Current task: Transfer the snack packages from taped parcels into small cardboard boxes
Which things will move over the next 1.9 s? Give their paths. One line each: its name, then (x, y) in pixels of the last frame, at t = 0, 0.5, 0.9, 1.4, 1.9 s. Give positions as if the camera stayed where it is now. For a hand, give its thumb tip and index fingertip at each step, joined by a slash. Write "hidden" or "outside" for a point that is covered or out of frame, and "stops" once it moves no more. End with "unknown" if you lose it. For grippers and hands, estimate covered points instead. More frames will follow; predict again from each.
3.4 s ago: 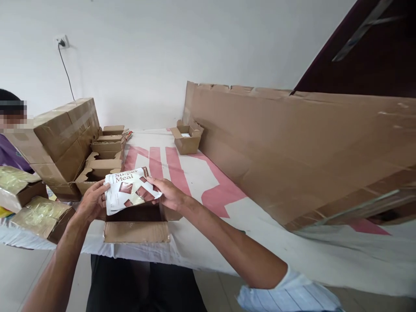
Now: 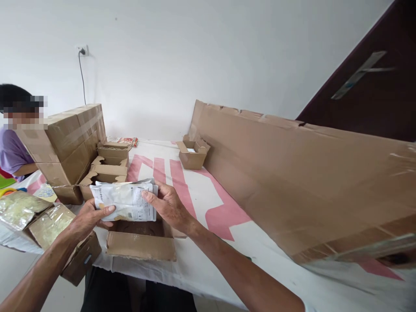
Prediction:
stack of white snack pouches: (125, 201) (102, 207) (68, 215) outside hidden
left hand: (117, 207)/(117, 204) (96, 216)/(97, 211) (57, 225)/(60, 221) outside unknown
right hand: (138, 192)/(145, 197) (117, 190)/(124, 196) (80, 191)/(89, 194) (52, 207)/(47, 199) (56, 210)/(39, 201)

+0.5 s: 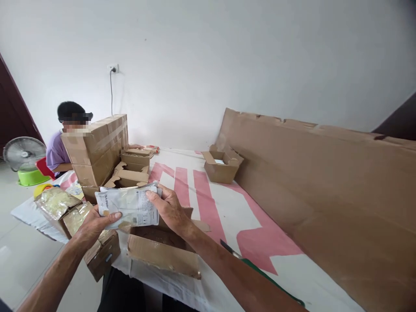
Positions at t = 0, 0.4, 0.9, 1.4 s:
stack of white snack pouches: (128, 206) (99, 209) (45, 208) hidden
left hand: (123, 214)/(122, 209) (91, 215)/(91, 213) (42, 215)/(37, 215) unknown
right hand: (143, 191)/(149, 198) (110, 188)/(117, 193) (84, 201)/(80, 193) (87, 204)/(74, 194)

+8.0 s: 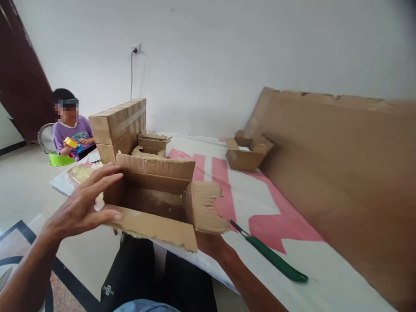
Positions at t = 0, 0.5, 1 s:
opened cardboard parcel with torn flaps: (156, 204) (179, 207) (178, 211)
left hand: (123, 209)/(126, 178) (161, 223)/(154, 206) (155, 220)/(148, 195)

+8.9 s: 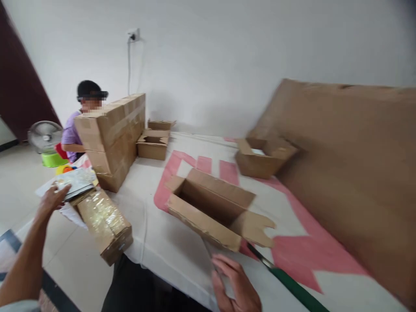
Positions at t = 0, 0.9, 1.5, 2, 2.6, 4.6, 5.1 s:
stack of white snack pouches: (75, 182) (76, 184) (88, 181) (141, 181) (139, 181) (153, 152) (157, 145)
left hand: (72, 185)/(63, 190) (73, 195)/(63, 189) (78, 203)/(68, 189) (117, 175)/(117, 170) (127, 180)/(128, 174) (153, 149)/(151, 146) (158, 137)/(153, 140)
right hand: (216, 268)/(211, 260) (99, 190)/(106, 191) (101, 192)/(103, 189) (155, 191)/(155, 187) (154, 186)/(159, 192) unknown

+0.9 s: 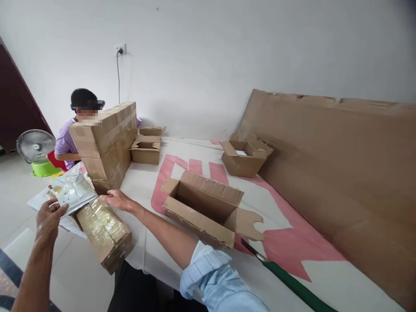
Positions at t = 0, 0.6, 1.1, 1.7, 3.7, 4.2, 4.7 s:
stack of white snack pouches: (73, 192) (87, 188) (139, 186) (138, 185) (148, 158) (152, 151) hidden
left hand: (70, 203)/(60, 198) (77, 211)/(67, 197) (116, 180)/(115, 176) (127, 185)/(127, 180) (149, 154)/(147, 151) (153, 143)/(148, 145) unknown
right hand: (98, 197)/(105, 198) (101, 199)/(102, 195) (154, 195)/(153, 191) (154, 190)/(158, 195) unknown

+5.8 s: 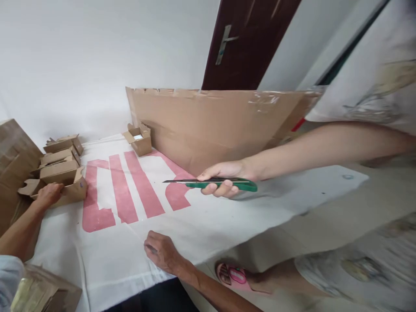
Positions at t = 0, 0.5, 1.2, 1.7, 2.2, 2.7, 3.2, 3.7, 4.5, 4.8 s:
small cardboard box with notched flaps: (60, 184) (59, 184) (57, 186) (58, 198) stops
small parcel sealed with yellowish tape: (46, 292) (46, 292) (46, 292) (46, 292) (40, 300) (80, 272) (101, 256) (104, 253) (104, 254) (107, 254)
green utility knife: (218, 184) (218, 184) (218, 184) (218, 184) (218, 184) (218, 184) (218, 184) (218, 184) (171, 227) (170, 214)
left hand: (61, 194)/(64, 194) (60, 189)/(62, 188) (53, 197)/(51, 194) outside outside (41, 282)/(38, 273) (58, 278)/(65, 269) (68, 277)/(68, 269) (73, 280)/(76, 261) (72, 290)/(78, 259)
right hand: (148, 247)/(147, 253) (147, 247)/(146, 251) (145, 246)/(153, 254) (128, 287)/(126, 251) outside/(79, 263) (104, 298)/(106, 236) (129, 257)/(115, 224) (130, 252)/(115, 225) (182, 229)/(176, 227) (170, 221)/(172, 218)

